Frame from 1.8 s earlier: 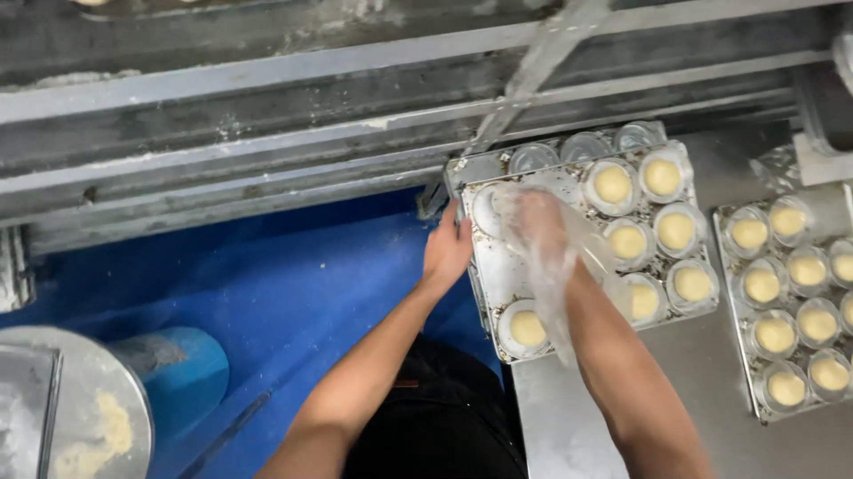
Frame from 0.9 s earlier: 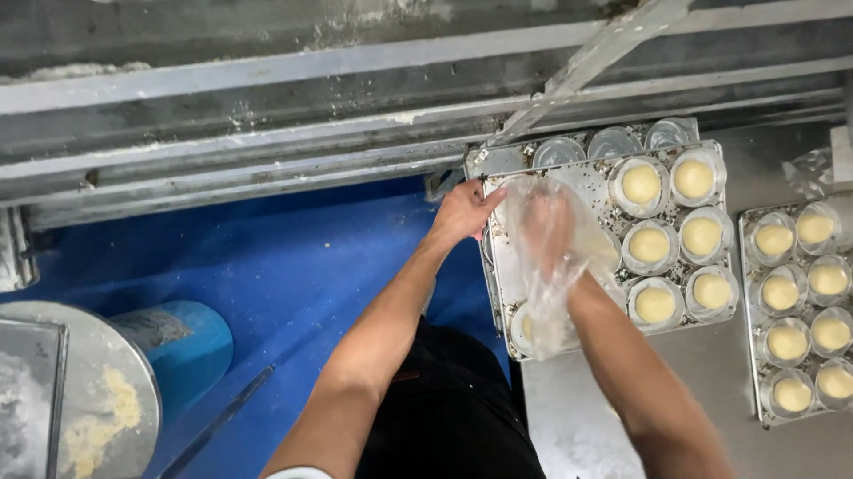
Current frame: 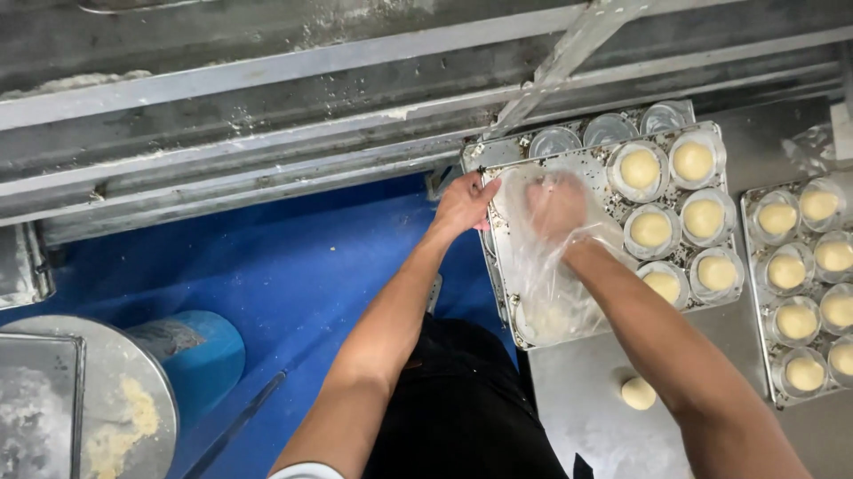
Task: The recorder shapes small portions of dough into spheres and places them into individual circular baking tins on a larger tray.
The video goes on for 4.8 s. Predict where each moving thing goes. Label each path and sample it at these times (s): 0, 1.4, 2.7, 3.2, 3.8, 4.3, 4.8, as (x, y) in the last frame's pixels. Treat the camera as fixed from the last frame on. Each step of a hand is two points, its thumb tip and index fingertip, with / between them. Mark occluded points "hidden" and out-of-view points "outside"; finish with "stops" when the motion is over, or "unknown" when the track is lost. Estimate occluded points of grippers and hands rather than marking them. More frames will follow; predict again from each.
dough ball: (638, 392) (638, 392) (638, 392) (638, 392) (638, 392) (661, 338) (554, 181)
clear plastic bag: (553, 253) (529, 246) outside hidden hidden hidden hidden
left hand: (500, 180)/(485, 197) (504, 184)/(488, 200) (517, 195)/(506, 200) (527, 183)/(511, 195) (519, 187)/(507, 199) (533, 184)/(518, 194) (520, 178)/(509, 189)
right hand: (521, 187)/(529, 199) (532, 184)/(537, 185) (713, 204)/(710, 205) unknown

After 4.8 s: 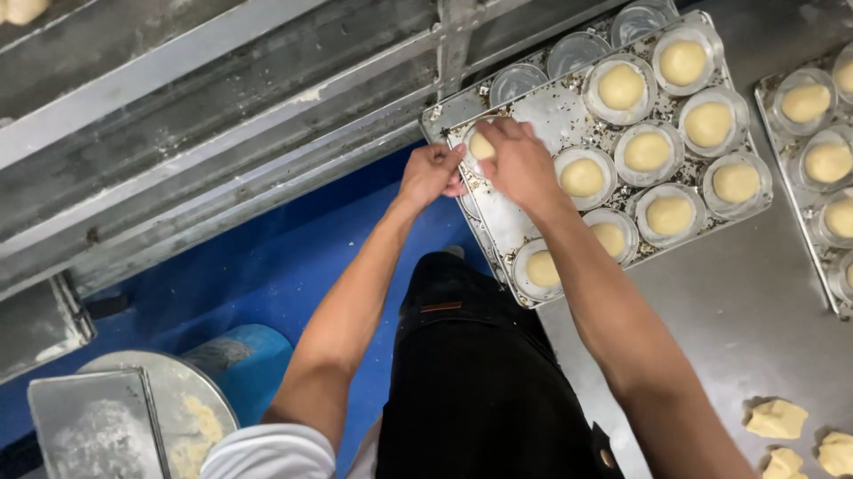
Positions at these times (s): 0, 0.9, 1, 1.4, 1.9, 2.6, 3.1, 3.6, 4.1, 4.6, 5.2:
dough ball: (482, 144) (515, 173) (510, 172) (502, 150) (494, 157) (506, 166) (505, 161) (505, 156) (513, 155) (546, 148) (555, 159)
round baking tin: (488, 146) (488, 146) (488, 146) (488, 146) (488, 146) (512, 167) (538, 183) (594, 181) stops
left hand: (458, 150)/(456, 163) (520, 203)/(520, 153) (519, 203)/(519, 152) (522, 204)/(522, 154) (504, 197)/(506, 151) (506, 161)/(508, 155) (527, 151)/(526, 147) (435, 287)/(461, 258) (528, 192)/(532, 142) (540, 192)/(552, 148) (528, 297)/(543, 265)
right hand: (487, 169)/(486, 128) (623, 362)/(628, 356) (622, 361)/(625, 355) (622, 350)/(622, 346) (618, 341)/(621, 337) (619, 344)/(624, 343) (621, 346)/(623, 345) (623, 343)/(628, 340) (635, 347)/(639, 346) (641, 345)/(647, 342) (642, 346)/(645, 342)

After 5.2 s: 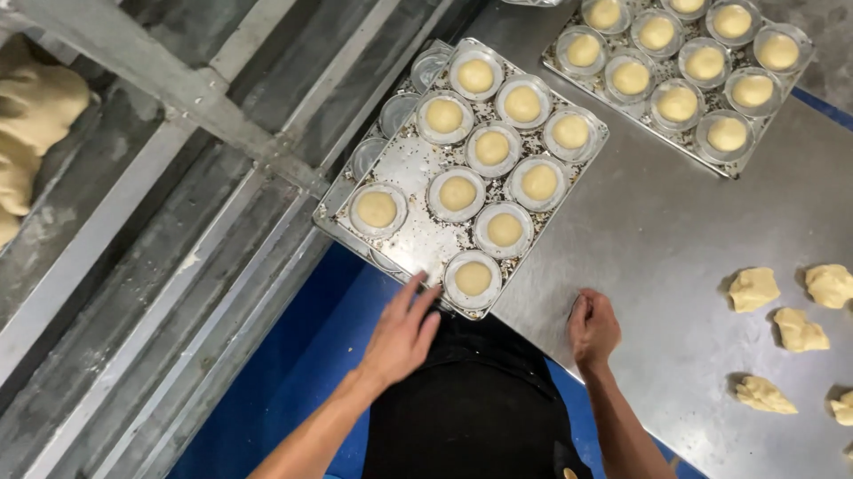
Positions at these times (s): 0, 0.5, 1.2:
left hand: (436, 317)/(435, 286) (418, 381)/(427, 357) (411, 411)/(438, 351)

